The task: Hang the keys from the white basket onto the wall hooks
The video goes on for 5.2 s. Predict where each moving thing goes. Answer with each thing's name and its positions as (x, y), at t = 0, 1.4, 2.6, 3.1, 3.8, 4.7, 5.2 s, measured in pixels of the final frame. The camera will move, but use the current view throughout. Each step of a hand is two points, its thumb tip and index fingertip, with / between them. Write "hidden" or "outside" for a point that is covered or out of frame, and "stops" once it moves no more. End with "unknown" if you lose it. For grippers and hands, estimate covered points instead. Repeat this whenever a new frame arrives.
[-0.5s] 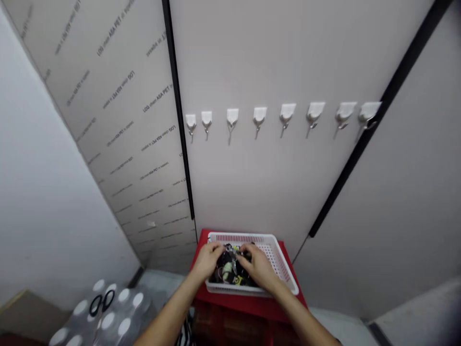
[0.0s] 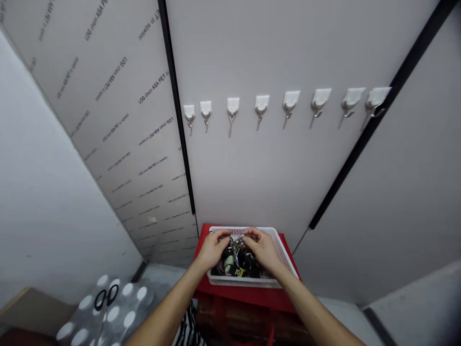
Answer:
black-headed key with silver clip: (236, 250) (195, 153) hidden (192, 150) stops
left hand: (230, 238)/(234, 234) (191, 129)/(194, 136) unknown
right hand: (242, 236)/(242, 236) (193, 138)/(189, 126) (252, 251)/(247, 243) (260, 230)/(258, 226) (240, 245)/(233, 234) (243, 268)/(239, 258) (243, 259)/(239, 245)

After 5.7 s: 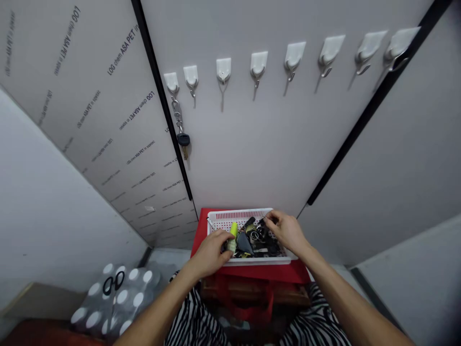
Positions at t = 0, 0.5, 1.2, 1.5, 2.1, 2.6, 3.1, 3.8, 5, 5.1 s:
black key fob with leather strap: (245, 239) (245, 241) (237, 211) (221, 201) (197, 142) (198, 138) stops
lanyard keychain with neon yellow fob and green charm: (233, 238) (232, 236) (227, 245) (227, 245) (227, 245) (227, 245) (233, 233) (243, 208) (239, 227) (240, 227)
left hand: (229, 254)/(236, 240) (228, 247)/(234, 241) (230, 203)/(237, 206) (224, 180)/(224, 189) (196, 106)/(200, 118) (208, 189)/(209, 180) (232, 240)/(234, 223) (234, 222)/(235, 223) (238, 201)/(233, 195) (238, 201)/(233, 193)
right hand: (266, 218)/(266, 222) (244, 231)/(244, 231) (245, 201)/(246, 206) (223, 187)/(224, 183) (194, 113)/(195, 113) (233, 186)/(229, 182) (251, 239)/(246, 226) (251, 214)/(251, 211) (236, 215)/(233, 217) (239, 208)/(237, 212)

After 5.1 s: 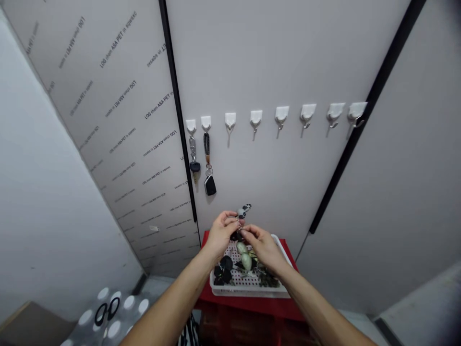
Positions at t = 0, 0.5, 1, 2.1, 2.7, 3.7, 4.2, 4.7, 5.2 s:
lanyard keychain with neon yellow fob and green charm: (243, 248) (257, 241) (242, 240) (233, 191) (229, 189) stops
left hand: (242, 224)/(237, 216) (229, 222)/(232, 214) (240, 186)/(236, 189) (226, 137)/(226, 141) (239, 253)/(240, 244) (241, 275)/(249, 267) unknown
right hand: (242, 230)/(241, 234) (258, 217)/(258, 221) (235, 198)/(233, 195) (230, 146)/(228, 152) (257, 263)/(252, 255) (265, 260)/(258, 259) (259, 263)/(255, 265) (251, 274)/(248, 265) (256, 263)/(253, 262)

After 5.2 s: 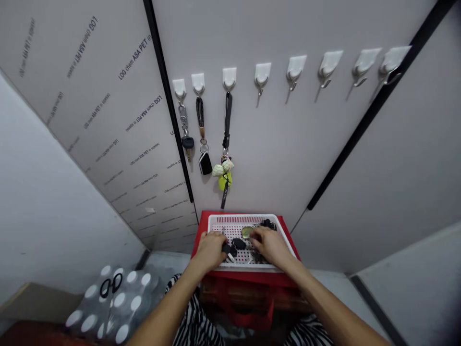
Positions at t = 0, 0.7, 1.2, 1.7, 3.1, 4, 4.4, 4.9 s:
key bunch with olive-gold pendant: (249, 235) (252, 241) (256, 242) (270, 171) (256, 127) stops
left hand: (225, 255)/(227, 246) (242, 254)/(244, 242) (250, 245)/(252, 227) (274, 176)/(272, 161) (235, 255)/(241, 243) (224, 251)/(232, 249) (232, 260)/(233, 249) (234, 229)/(236, 231)
right hand: (254, 240)/(251, 239) (266, 246)/(258, 241) (260, 229)/(258, 228) (282, 138)/(282, 136) (257, 255)/(255, 252) (244, 252)/(239, 243) (239, 259)/(234, 247) (249, 234)/(241, 230)

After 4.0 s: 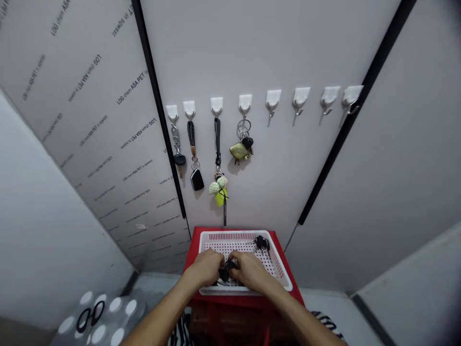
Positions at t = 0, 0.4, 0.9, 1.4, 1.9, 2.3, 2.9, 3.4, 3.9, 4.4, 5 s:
ring of black-headed keys: hidden hidden (225, 255) (230, 239) (259, 226) (278, 136) (269, 134) stops
ring of black-headed keys: hidden hidden hidden hidden (244, 271) (244, 271) (244, 271) (238, 268) (245, 253) (266, 234) (301, 124)
left hand: (214, 271)/(223, 269) (222, 281)/(224, 269) (224, 246)/(226, 249) (232, 229)/(231, 230) (240, 232)/(240, 222) (283, 161)/(279, 133) (256, 240)/(260, 225) (230, 265)/(233, 263) (246, 246)/(247, 247) (266, 221)/(269, 221) (299, 130)/(302, 121)
right hand: (235, 271)/(230, 261) (229, 279)/(225, 266) (240, 252)/(231, 247) (235, 250)/(231, 250) (257, 214)/(256, 220) (279, 118)/(277, 126) (273, 196)/(270, 188) (243, 270)/(242, 265) (250, 251)/(247, 256) (271, 223)/(271, 228) (312, 112)/(314, 116)

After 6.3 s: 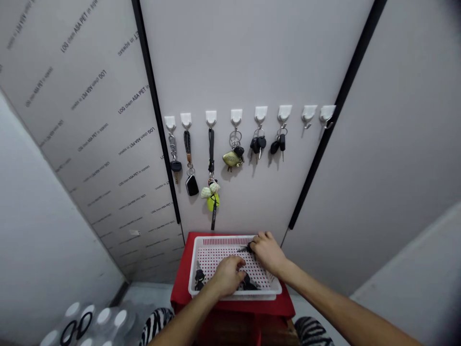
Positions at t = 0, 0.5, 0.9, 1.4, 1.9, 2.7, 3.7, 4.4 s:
large bunch of black-headed keys: (251, 247) (242, 257) (255, 258) (263, 244) (291, 203) (303, 137) (301, 141) (301, 141)
black keys with silver ring and clasp: (248, 284) (248, 284) (248, 284) (248, 284) (248, 284) (248, 284) (242, 279) (245, 268)
left hand: (243, 274)/(246, 266) (240, 264)/(241, 245) (253, 253)/(258, 252) (255, 238)/(261, 229) (291, 188)/(296, 182) (301, 162)/(309, 153) (237, 286)/(238, 278) (244, 259)/(241, 266)
right hand: (253, 248)/(253, 252) (254, 259)/(243, 255) (259, 247)/(253, 246) (268, 235)/(264, 234) (297, 191)/(296, 195) (313, 134)/(313, 136) (249, 278)/(245, 274) (247, 259)/(248, 263)

